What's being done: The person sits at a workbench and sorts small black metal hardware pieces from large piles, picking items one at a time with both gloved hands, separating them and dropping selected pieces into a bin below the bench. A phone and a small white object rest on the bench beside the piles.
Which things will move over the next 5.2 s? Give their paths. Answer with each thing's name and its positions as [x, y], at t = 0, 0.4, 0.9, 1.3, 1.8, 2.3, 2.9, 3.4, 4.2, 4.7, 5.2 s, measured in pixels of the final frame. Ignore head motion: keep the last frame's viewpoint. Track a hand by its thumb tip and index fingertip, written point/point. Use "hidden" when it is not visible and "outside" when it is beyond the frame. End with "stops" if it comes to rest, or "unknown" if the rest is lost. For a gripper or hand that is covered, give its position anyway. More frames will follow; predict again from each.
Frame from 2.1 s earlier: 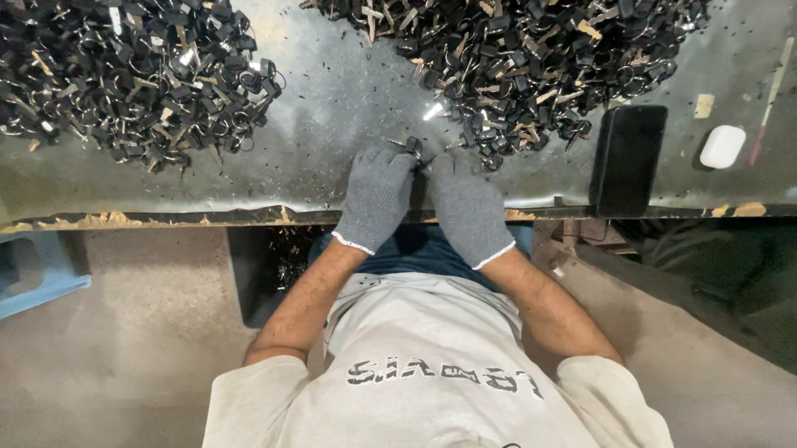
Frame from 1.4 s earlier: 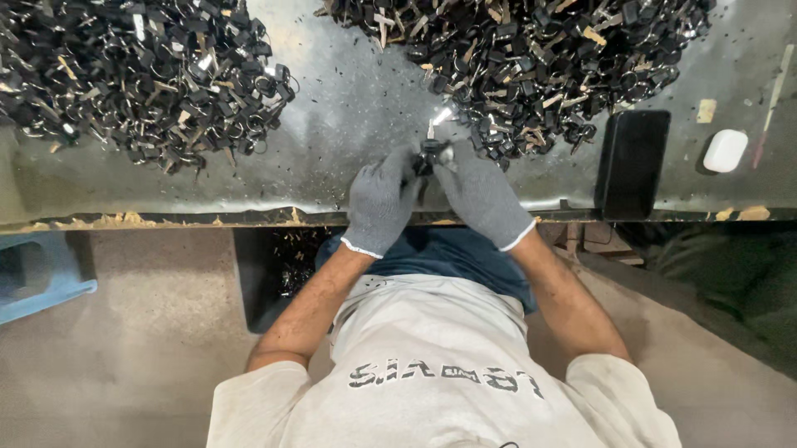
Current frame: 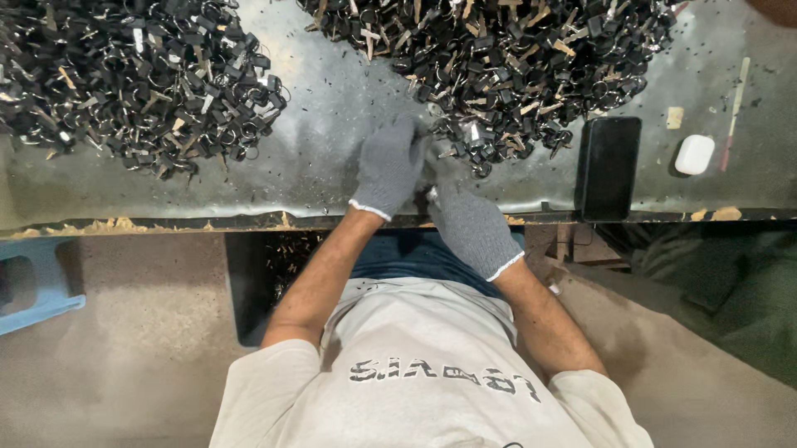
small metal hand tool: [433, 194] [433, 186] [426, 171] [427, 175] [429, 180] [452, 182] hidden hidden [431, 170] [431, 182] [431, 193]
black-headed keys on a ring: hidden [421, 157] [421, 157] [421, 157] [421, 157] [418, 158] [419, 165] [418, 164] [418, 160] [421, 177] [315, 159]
left hand: [429, 138]/[422, 126] [405, 184]/[402, 154] [407, 188]/[403, 179] [407, 190]/[399, 190] [418, 200]/[405, 197] [416, 174]/[409, 153] [408, 189]/[410, 173] [406, 189]/[409, 173] [406, 188]/[403, 165] [408, 206]/[405, 205] [341, 141]/[319, 140]
right hand: [437, 212]/[447, 170] [429, 193]/[439, 164] [421, 187]/[431, 168] [432, 194]/[441, 180] [427, 197]/[436, 158] [448, 198]/[457, 163] [436, 189]/[438, 170] [426, 178]/[432, 159] [431, 177]/[442, 149] [433, 199]/[443, 202] [424, 207]/[433, 180]

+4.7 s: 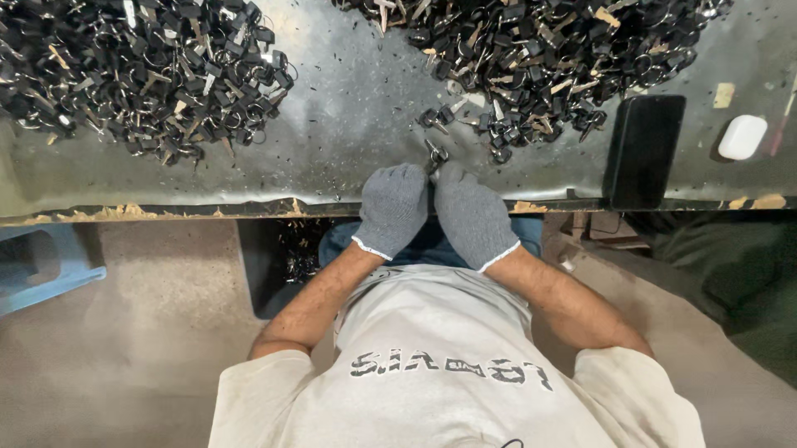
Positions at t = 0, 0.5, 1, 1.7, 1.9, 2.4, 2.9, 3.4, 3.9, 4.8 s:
small metal hand tool: [446, 162] [445, 173] [451, 160] [441, 157] [441, 153] [441, 144] [446, 150] [450, 156] [447, 163] [438, 159]
black-headed keys on a ring: [436, 157] [324, 143] hidden hidden hidden hidden hidden hidden hidden hidden
black-headed keys on a ring: [436, 117] [436, 117] [431, 134] [426, 133] [429, 133] [424, 142] [435, 146] [426, 147] hidden hidden
left hand: [421, 187]/[418, 186] [351, 123]/[327, 121] [421, 162]/[419, 145] [419, 162]/[419, 148] [420, 161]/[423, 147] [417, 164]/[414, 138] [419, 171]/[414, 171] [423, 177]/[417, 165] [415, 158]/[413, 139] [419, 168]/[422, 152]
right hand: [447, 180]/[458, 183] [438, 188]/[447, 159] [448, 174]/[459, 127] [439, 175]/[443, 129] [447, 162]/[449, 143] [427, 158]/[443, 126] [445, 169]/[452, 165] [443, 165]/[452, 120] [444, 174]/[457, 144] [447, 172]/[449, 128]

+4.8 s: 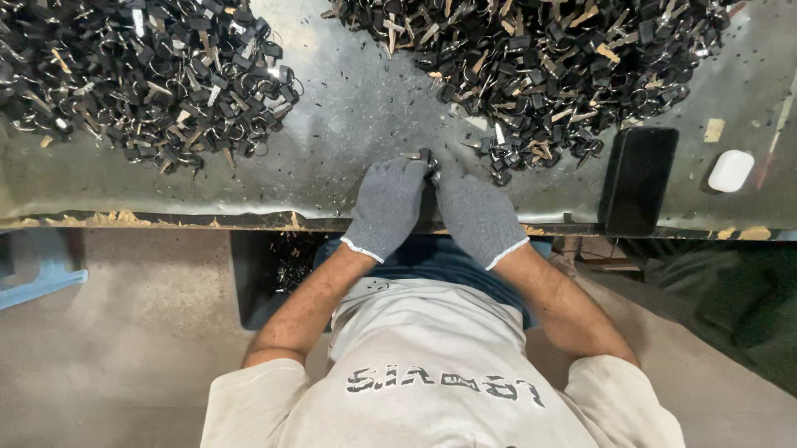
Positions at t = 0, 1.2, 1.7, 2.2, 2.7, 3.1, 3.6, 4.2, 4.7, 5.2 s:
small metal hand tool: [436, 177] [442, 171] [439, 187] [463, 187] [481, 181] [481, 181] [480, 179] [480, 179] [482, 182] [484, 186]
left hand: [417, 185]/[421, 169] [418, 188]/[417, 165] [424, 195]/[416, 194] [418, 195]/[414, 189] [451, 278]/[447, 270] [448, 284]/[448, 280] [446, 292]/[459, 286] [451, 281]/[464, 265] [454, 291]/[448, 275] [419, 292]/[406, 278]
right hand: [445, 190]/[449, 147] [443, 176]/[455, 153] [429, 207]/[440, 189] [455, 198]/[472, 166] [468, 189]/[484, 176] [467, 189]/[480, 176] [466, 186]/[480, 170] [464, 187]/[481, 168] [465, 188]/[482, 174] [465, 194]/[482, 173]

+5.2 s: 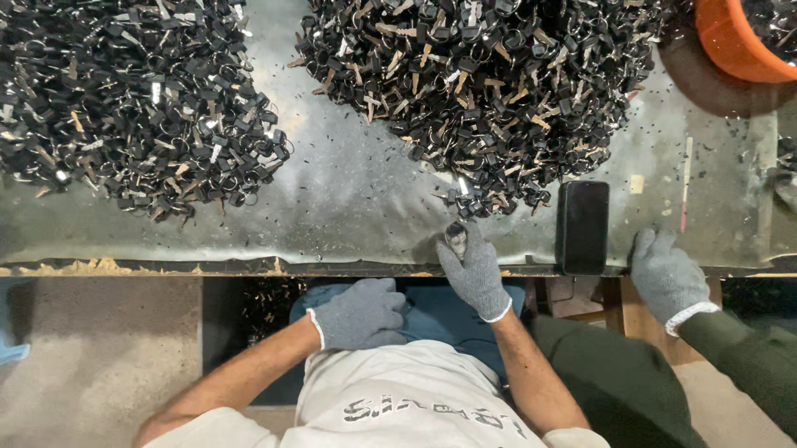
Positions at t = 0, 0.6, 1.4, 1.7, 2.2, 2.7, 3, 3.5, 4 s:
left hand: [398, 342]/[385, 329] [418, 328]/[407, 311] [419, 313]/[404, 304] [415, 328]/[407, 319] [425, 338]/[427, 313] [436, 338]/[414, 327] [434, 340]/[428, 331] [449, 338]/[436, 327] [437, 221]/[435, 198]
right hand: [439, 245]/[453, 225] [439, 238]/[453, 229] [441, 239]/[457, 222] [441, 239]/[455, 225] [442, 237]/[456, 217] [440, 239]/[456, 221] [438, 241]/[454, 225] [448, 249]/[462, 228] [442, 252]/[458, 244]

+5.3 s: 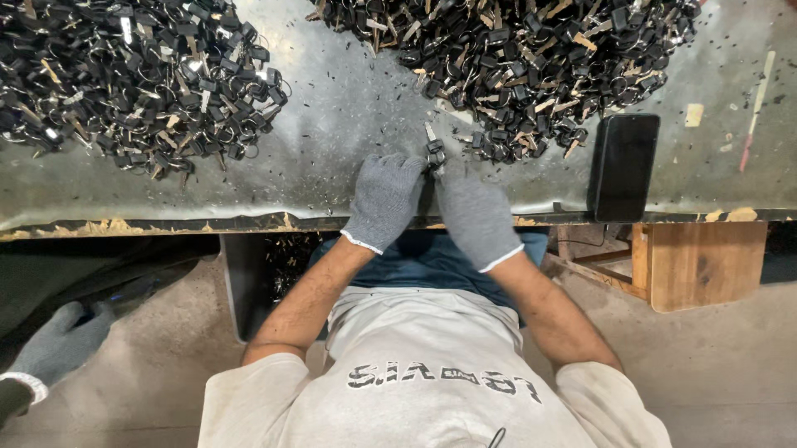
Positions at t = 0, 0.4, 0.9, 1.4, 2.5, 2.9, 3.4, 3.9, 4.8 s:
small metal hand tool: [440, 171] [441, 173] [443, 177] [445, 181] [437, 194] [435, 198] [451, 179] [448, 180] [442, 182]
black-headed keys on a ring: [435, 152] [436, 154] [432, 146] [434, 169] [436, 165] hidden hidden hidden hidden
black-headed keys on a ring: hidden hidden hidden hidden hidden [418, 157] [437, 167] [430, 162] [434, 177]
left hand: [422, 178]/[422, 168] [419, 179]/[424, 167] [417, 183]/[430, 161] [417, 183]/[416, 170] [418, 190]/[432, 165] [384, 159]/[382, 122] [413, 175]/[414, 163] [408, 186]/[426, 152] [422, 194]/[414, 193]
right hand: [441, 187]/[456, 170] [455, 177]/[461, 160] [438, 180]/[453, 170] [441, 198]/[452, 172] [437, 194]/[446, 181] [435, 211]/[452, 200] [446, 197]/[459, 167] [438, 186]/[448, 179] [432, 202]/[446, 188]

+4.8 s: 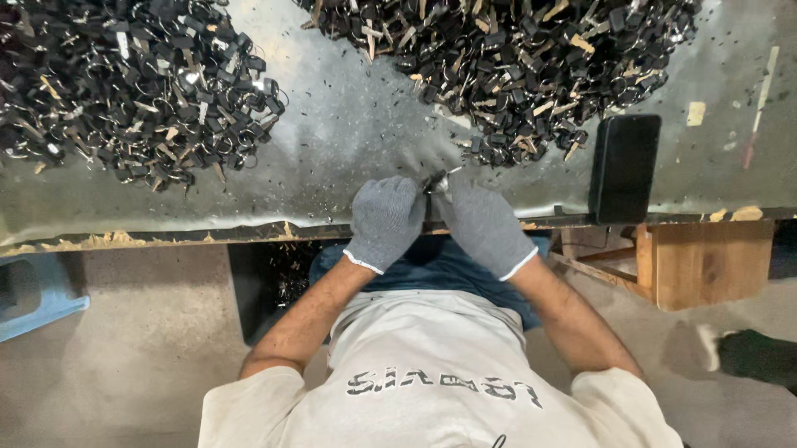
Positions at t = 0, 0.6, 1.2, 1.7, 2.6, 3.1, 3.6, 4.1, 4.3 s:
small metal hand tool: [442, 185] [442, 199] [448, 183] [446, 183] [442, 182] [441, 202] [452, 193] [440, 186] hidden
black-headed keys on a ring: hidden hidden [431, 166] [430, 167] [431, 174] [427, 190] [434, 165] stops
left hand: [422, 198]/[414, 197] [457, 148]/[461, 131] [415, 181]/[419, 162] [412, 188]/[424, 160] [419, 193]/[415, 188] [415, 192]/[419, 157] [427, 188]/[421, 166] [421, 191]/[420, 180] [426, 199]/[427, 179]
right hand: [433, 206]/[447, 192] [440, 218]/[455, 200] [441, 201]/[455, 166] [439, 194]/[450, 186] [428, 205]/[436, 170] [441, 220]/[454, 202] [450, 207]/[467, 172] [439, 203]/[454, 186] [453, 200]/[457, 192]

